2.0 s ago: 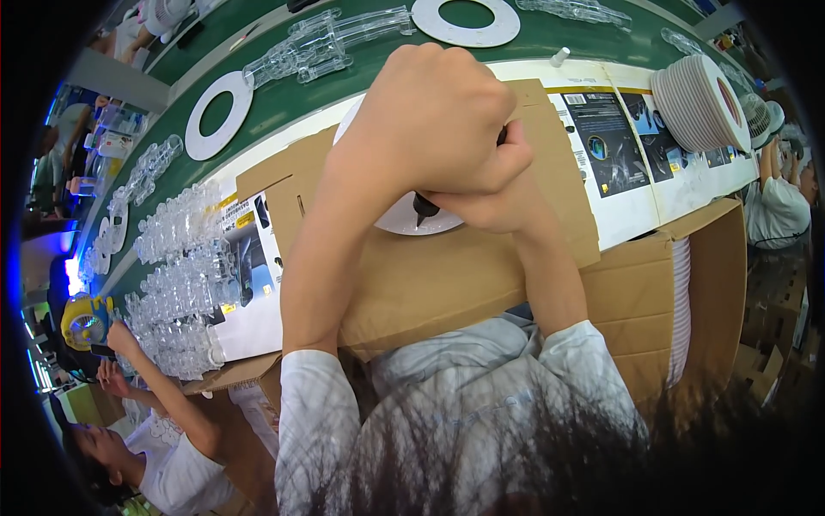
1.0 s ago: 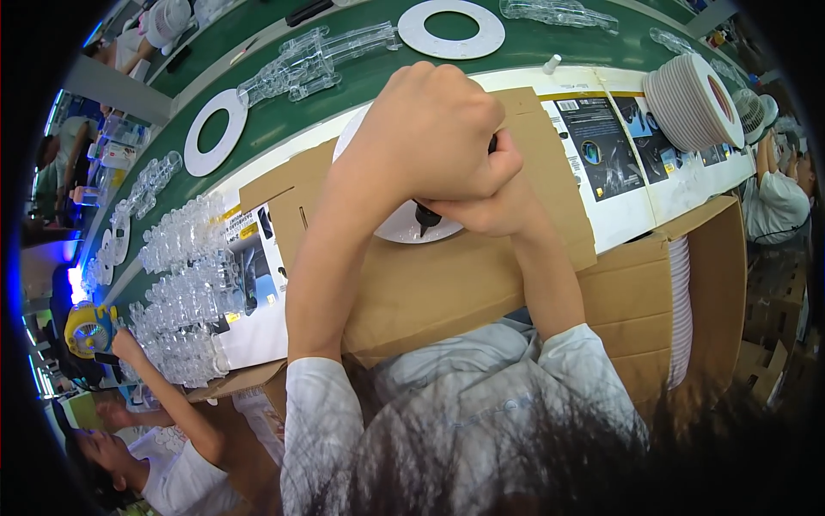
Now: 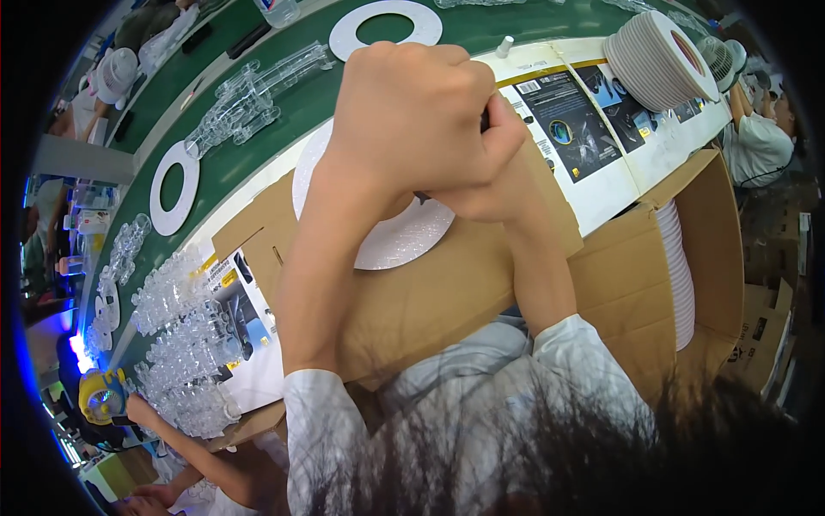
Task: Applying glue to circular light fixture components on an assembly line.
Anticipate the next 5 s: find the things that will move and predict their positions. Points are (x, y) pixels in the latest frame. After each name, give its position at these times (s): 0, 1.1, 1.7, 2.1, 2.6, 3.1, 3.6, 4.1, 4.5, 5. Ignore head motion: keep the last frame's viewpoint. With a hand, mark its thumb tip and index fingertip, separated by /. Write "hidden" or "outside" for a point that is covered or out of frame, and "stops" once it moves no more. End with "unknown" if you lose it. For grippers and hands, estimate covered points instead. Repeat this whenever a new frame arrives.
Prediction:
black glue bottle: (458, 148) (464, 119) (492, 136) (486, 133) (496, 133) (484, 133) (483, 122) (371, 57) (371, 63) (373, 64)
left hand: (479, 101)/(454, 107) (485, 91)/(465, 93) (509, 103)/(488, 112) (506, 103)/(477, 117) (519, 104)/(489, 114) (500, 104)/(474, 113) (499, 93)/(475, 102) (397, 4)/(371, 31) (382, 22)/(364, 41) (376, 28)/(360, 48)
right hand: (417, 176)/(433, 126) (426, 153)/(437, 132) (458, 159)/(482, 146) (454, 170)/(477, 152) (453, 172)/(473, 145) (451, 188)/(457, 153) (446, 173)/(453, 144) (384, 104)/(380, 87) (379, 112)/(384, 93) (373, 116)/(381, 98)

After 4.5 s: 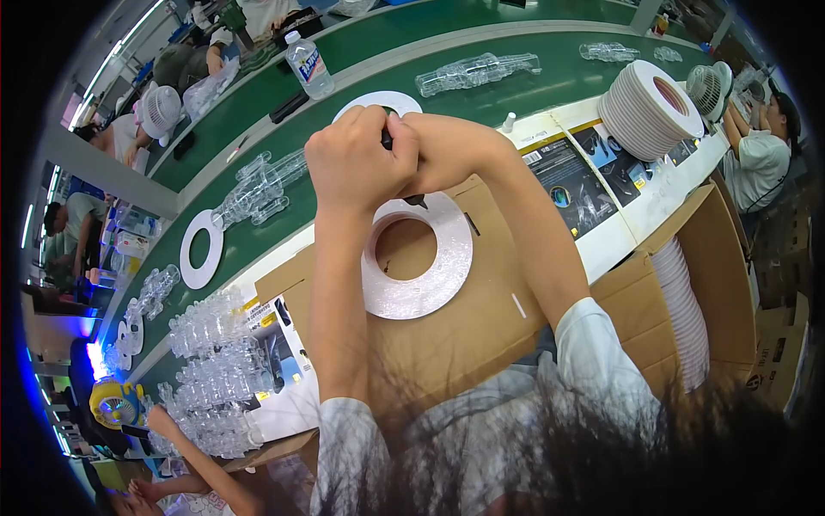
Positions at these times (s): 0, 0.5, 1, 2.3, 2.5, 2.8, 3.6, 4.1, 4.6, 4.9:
black glue bottle: (391, 151) (392, 151) (392, 151) (412, 153) (413, 155) (416, 154) (404, 151) (407, 151) (412, 153) (405, 153)
left hand: (397, 118)/(384, 134) (393, 122)/(381, 138) (397, 122)/(382, 140) (424, 125)/(394, 140) (414, 118)/(392, 140) (415, 117)/(394, 142) (426, 115)/(391, 137) (407, 117)/(388, 139) stops
right hand: (398, 192)/(402, 175) (394, 195)/(400, 178) (395, 201)/(396, 184) (413, 200)/(414, 183) (412, 200)/(409, 182) (413, 198)/(408, 182) stops

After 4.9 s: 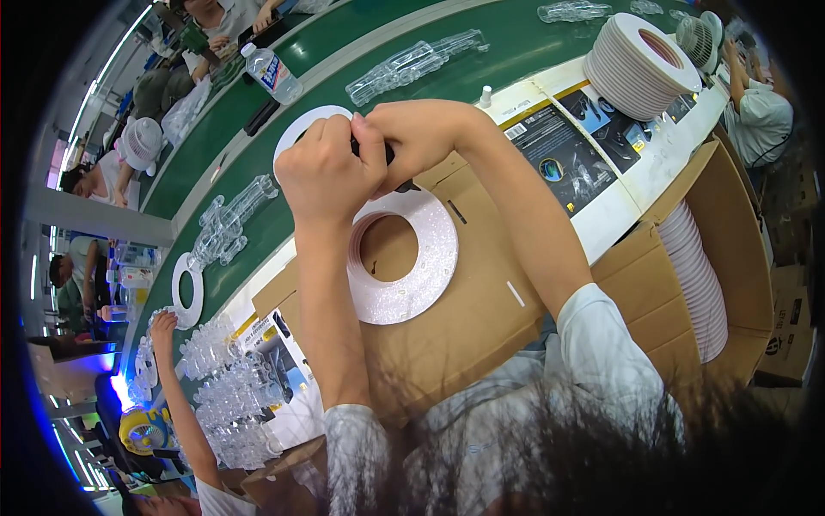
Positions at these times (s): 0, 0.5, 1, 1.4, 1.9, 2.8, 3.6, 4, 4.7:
black glue bottle: (371, 151) (374, 115) (381, 102) (463, 29) (693, 86) (682, 80) (376, 87) (379, 95) (522, 161)
flat white ring: (388, 252) (388, 252) (386, 249) (379, 239) (490, 18) (508, 49) stops
flat white ring: hidden hidden hidden hidden (441, 211) (441, 211) (400, 245) stops
left hand: (362, 117)/(349, 146) (337, 110)/(315, 96) (346, 230)/(317, 202) (336, 209)/(314, 200) (476, 1)/outside (475, 10)/(464, 3) (382, 237)/(369, 170) (379, 224)/(380, 180) (373, 220)/(377, 179)
right hand: (381, 194)/(380, 178) (380, 163)/(385, 136) (374, 145)/(375, 113) (434, 36)/(435, 19) (698, 74)/(668, 56) (692, 68)/(658, 47) (391, 71)/(334, 64) (408, 53)/(338, 69) (599, 122)/(535, 131)

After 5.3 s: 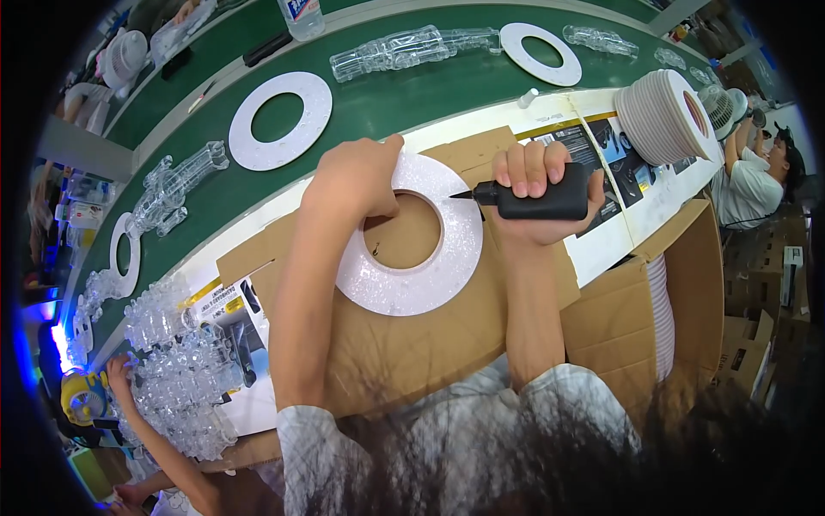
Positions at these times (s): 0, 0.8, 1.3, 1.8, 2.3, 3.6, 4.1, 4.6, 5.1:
black glue bottle: (536, 192) (529, 194) (543, 206) (537, 203) (544, 196) (550, 198) (548, 187) (549, 187) (540, 209)
left hand: (380, 213)/(387, 154) (381, 201)/(386, 159) (385, 202)/(390, 159) (383, 202)/(384, 161) (384, 201)/(382, 163) (394, 212)/(387, 156) (394, 209)/(389, 153) (403, 201)/(411, 140) (393, 186)/(395, 144)
right hand: (605, 174)/(558, 182) (591, 171)/(550, 182) (606, 180)/(567, 198) (596, 175)/(557, 192) (601, 167)/(568, 178) (612, 174)/(580, 186) (607, 172)/(574, 179) (605, 171)/(574, 177) (595, 174)/(568, 193)

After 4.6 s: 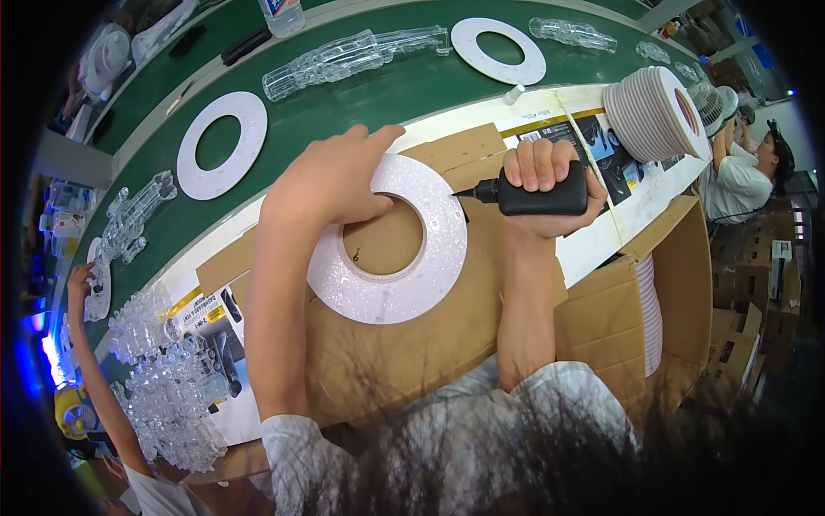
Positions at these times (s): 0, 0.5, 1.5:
black glue bottle: (536, 190) (526, 214) (524, 213)
left hand: (381, 204)/(390, 138) (370, 189)/(372, 144) (380, 193)/(397, 147)
right hand: (597, 174)/(563, 180) (586, 178)/(557, 197) (583, 180)/(549, 200)

